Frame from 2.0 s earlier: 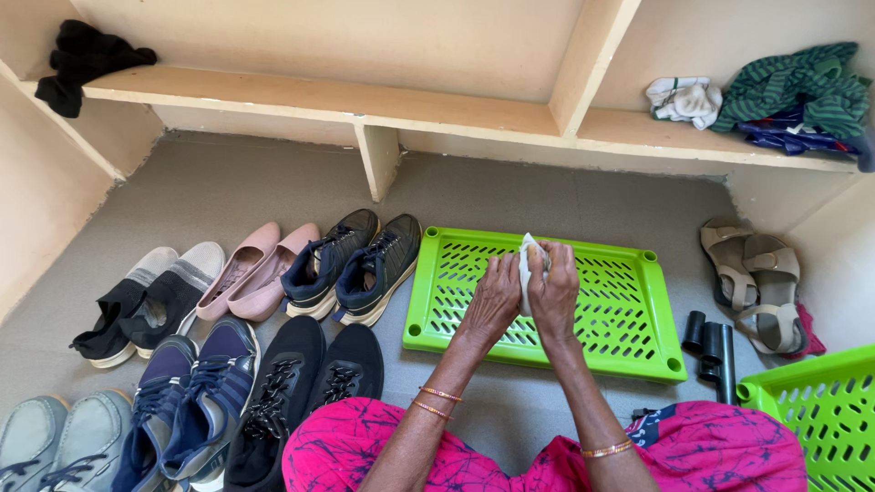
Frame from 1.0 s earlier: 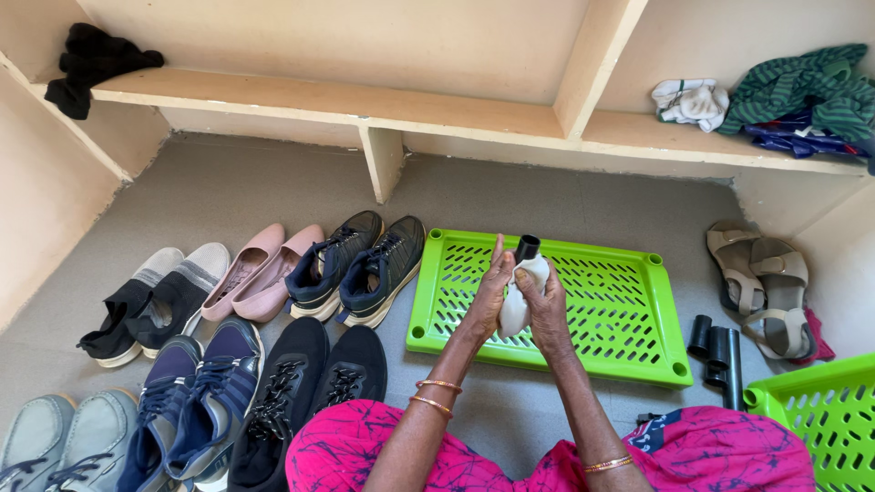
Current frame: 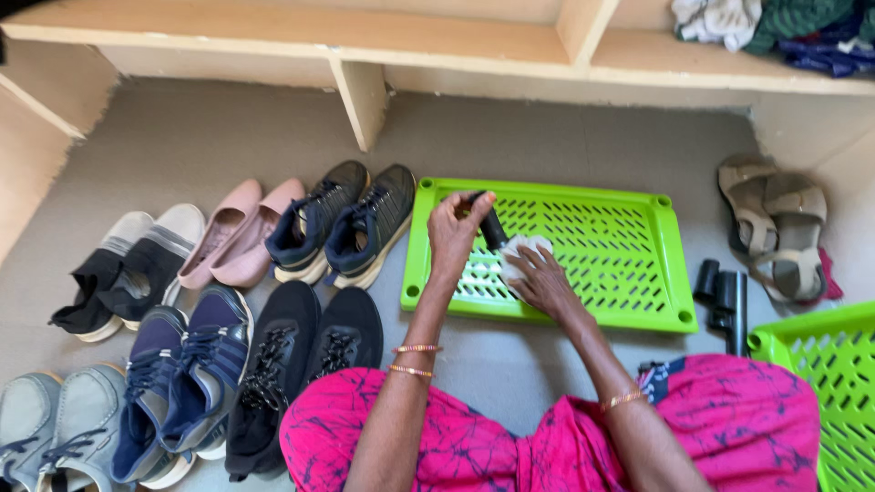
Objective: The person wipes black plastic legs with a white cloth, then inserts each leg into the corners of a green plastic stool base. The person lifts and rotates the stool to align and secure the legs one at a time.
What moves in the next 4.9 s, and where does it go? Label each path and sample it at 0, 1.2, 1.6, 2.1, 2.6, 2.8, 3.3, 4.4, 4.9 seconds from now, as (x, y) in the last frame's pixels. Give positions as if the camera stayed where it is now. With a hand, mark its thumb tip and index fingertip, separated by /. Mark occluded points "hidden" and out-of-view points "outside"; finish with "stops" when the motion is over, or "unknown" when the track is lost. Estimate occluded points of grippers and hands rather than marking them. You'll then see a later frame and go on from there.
black plastic leg tube: (488, 223) (523, 246) (501, 219) (513, 221) (515, 229) (504, 216) (529, 242) (515, 222) (524, 227)
white wiping cloth: (524, 260) (539, 268) (527, 249) (525, 258) (531, 258) (543, 253) (547, 243) (530, 256) (540, 262)
left hand: (489, 198)/(481, 202) (528, 230)/(521, 231) (515, 214)/(502, 223) (527, 219)/(510, 221) (524, 224)/(523, 226) (515, 212)/(507, 210) (514, 247)/(528, 219) (520, 215)/(519, 223) (520, 216)/(524, 219)
right hand: (509, 280)/(509, 254) (556, 232)/(537, 228) (522, 236)/(532, 230) (526, 245)/(540, 227) (549, 236)/(528, 230) (570, 242)/(558, 230) (555, 216)/(555, 215) (536, 235)/(535, 229) (574, 229)/(547, 237)

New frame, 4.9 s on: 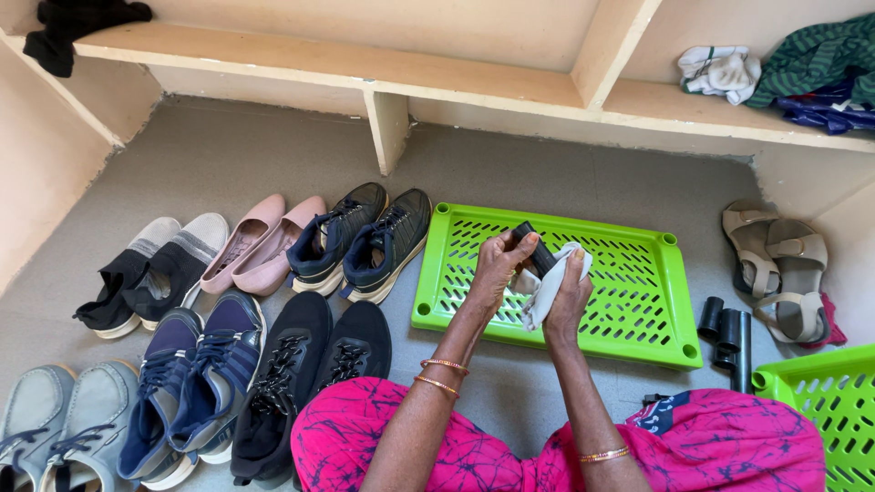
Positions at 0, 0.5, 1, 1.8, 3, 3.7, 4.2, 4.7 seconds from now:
black plastic leg tube: (536, 249) (534, 248) (495, 237) (490, 238) (513, 229) (514, 234) (529, 250) (520, 240)
white wiping cloth: (550, 283) (540, 293) (532, 301) (504, 264) (529, 260) (553, 254) (553, 251) (540, 263)
left hand: (533, 237)/(536, 241) (538, 246)/(541, 235) (506, 228)/(497, 225) (502, 233)/(492, 232) (523, 236)/(512, 227) (527, 245)/(514, 230) (517, 266)/(536, 240) (528, 249)/(520, 226)
right hand: (583, 253)/(556, 260) (564, 255)/(543, 257) (562, 263)/(577, 246) (500, 269)/(517, 242) (526, 263)/(536, 248) (559, 253)/(559, 245) (558, 243)/(555, 246) (543, 255)/(548, 245)

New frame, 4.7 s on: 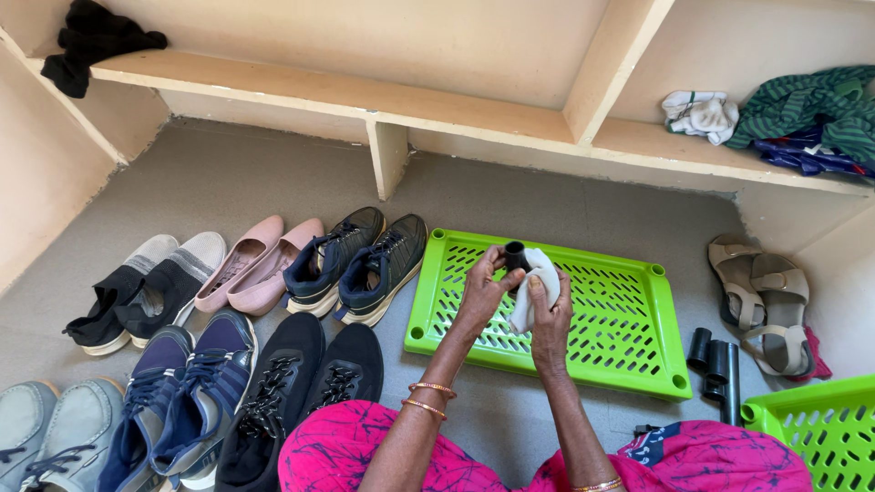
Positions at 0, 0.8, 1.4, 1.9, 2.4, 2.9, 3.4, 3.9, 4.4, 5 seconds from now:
white wiping cloth: (536, 287) (536, 303) (529, 305) (522, 287) (530, 300) (535, 298) (539, 282) (550, 289) (532, 305) (529, 311)
left hand: (525, 273)/(518, 251) (522, 265)/(522, 252) (519, 262)/(521, 253) (515, 258)/(507, 255) (517, 259)/(513, 257) (537, 271)/(526, 258) (510, 285)/(526, 262) (529, 270)/(526, 259) (528, 269)/(535, 256) (528, 265)/(525, 257)
right hand: (540, 280)/(545, 270) (546, 279)/(533, 268) (541, 283)/(529, 271) (535, 288)/(534, 269) (553, 277)/(525, 269) (562, 279)/(543, 272) (550, 257)/(552, 265) (569, 267)/(552, 264) (555, 265)/(534, 260) (517, 298)/(517, 287)

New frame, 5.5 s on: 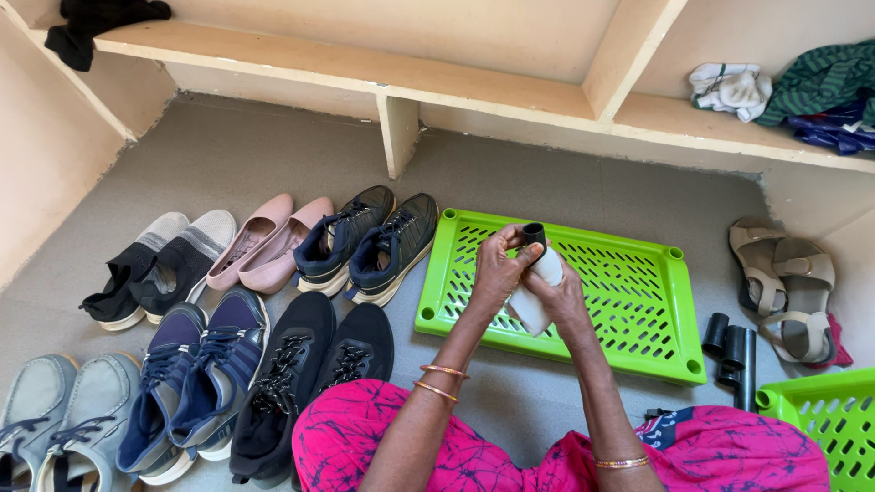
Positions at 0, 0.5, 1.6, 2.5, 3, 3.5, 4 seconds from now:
black plastic leg tube: (535, 242) (532, 238) (509, 238) (506, 230) (516, 232) (529, 235) (522, 222)
white wiping cloth: (536, 290) (533, 291) (532, 305) (522, 241) (547, 241) (553, 259) (543, 256)
left hand: (546, 247)/(539, 233) (544, 241)/(538, 230) (505, 223)/(501, 226) (515, 242)/(515, 225) (538, 250)/(534, 231) (538, 247)/(528, 231) (520, 221)/(514, 210)
right hand: (523, 273)/(528, 262) (521, 272)/(521, 267) (529, 297)/(559, 275) (520, 244)/(531, 221) (548, 240)/(554, 230) (571, 231)/(561, 225) (541, 247)/(546, 235)

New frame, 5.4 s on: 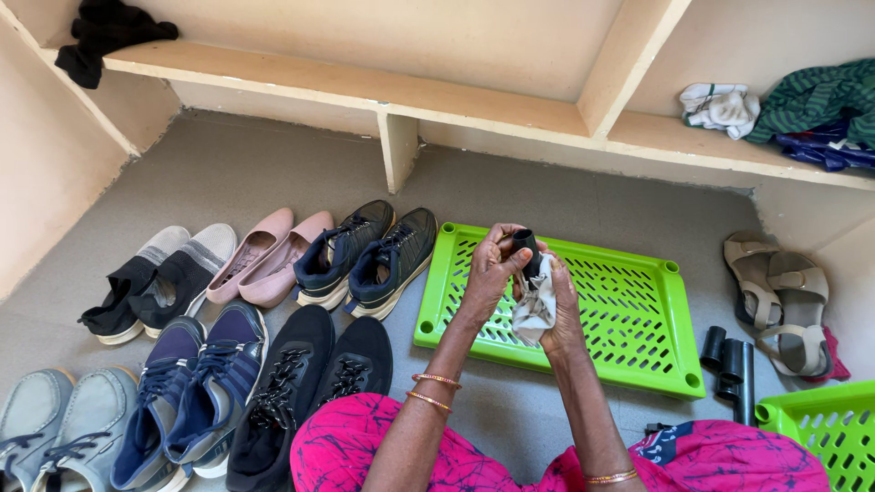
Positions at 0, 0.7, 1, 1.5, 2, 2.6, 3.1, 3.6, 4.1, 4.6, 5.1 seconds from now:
black plastic leg tube: (528, 254) (534, 263) (541, 263) (545, 264) (549, 265) (554, 276) (521, 249) (513, 241) (530, 244) (539, 253) (533, 270)
white wiping cloth: (536, 301) (539, 299) (553, 289) (557, 280) (558, 291) (571, 281) (545, 315) (543, 315) (543, 255) (550, 268) (532, 298)
left hand: (530, 252)/(525, 237) (551, 271)/(536, 246) (556, 271)/(539, 259) (525, 278)/(537, 248) (521, 275)/(536, 244) (557, 298)/(559, 290) (529, 262)/(519, 248) (515, 249)/(514, 244) (524, 251)/(526, 254) (532, 256)/(544, 259) (524, 250)/(516, 224)
right hand: (553, 263)/(538, 249) (568, 276)/(557, 270) (572, 279)/(566, 268) (560, 264)/(563, 257) (581, 257)/(576, 246) (579, 267)/(578, 252) (531, 315)/(554, 289) (539, 301)/(546, 286) (544, 238)/(557, 217) (564, 247)/(557, 236) (540, 269)/(527, 261)

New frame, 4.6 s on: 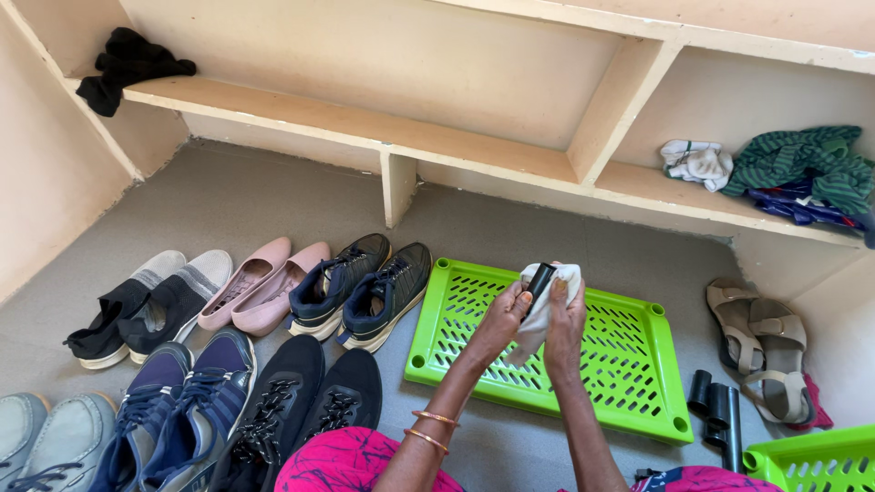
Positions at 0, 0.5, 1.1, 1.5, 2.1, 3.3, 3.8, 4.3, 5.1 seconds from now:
black plastic leg tube: (536, 288) (530, 305) (522, 302) (514, 290) (537, 304) (533, 289) (505, 288) (504, 296) (515, 290)
white wiping cloth: (547, 303) (529, 332) (525, 342) (520, 326) (552, 322) (529, 324) (547, 336) (529, 326) (529, 319)
left hand: (530, 291)/(541, 294) (522, 285)/(515, 260) (527, 288)/(519, 275) (526, 276)/(510, 267) (537, 293)/(530, 283) (546, 299)/(532, 283) (514, 287)/(500, 279) (510, 298)/(501, 288) (531, 299)/(518, 283)
right hand: (560, 283)/(554, 272) (537, 304)/(524, 296) (537, 285)/(514, 289) (546, 298)/(539, 288) (590, 296)/(557, 296) (548, 288)/(524, 287) (554, 311)/(567, 319) (542, 311)/(543, 306) (551, 295)/(540, 298)

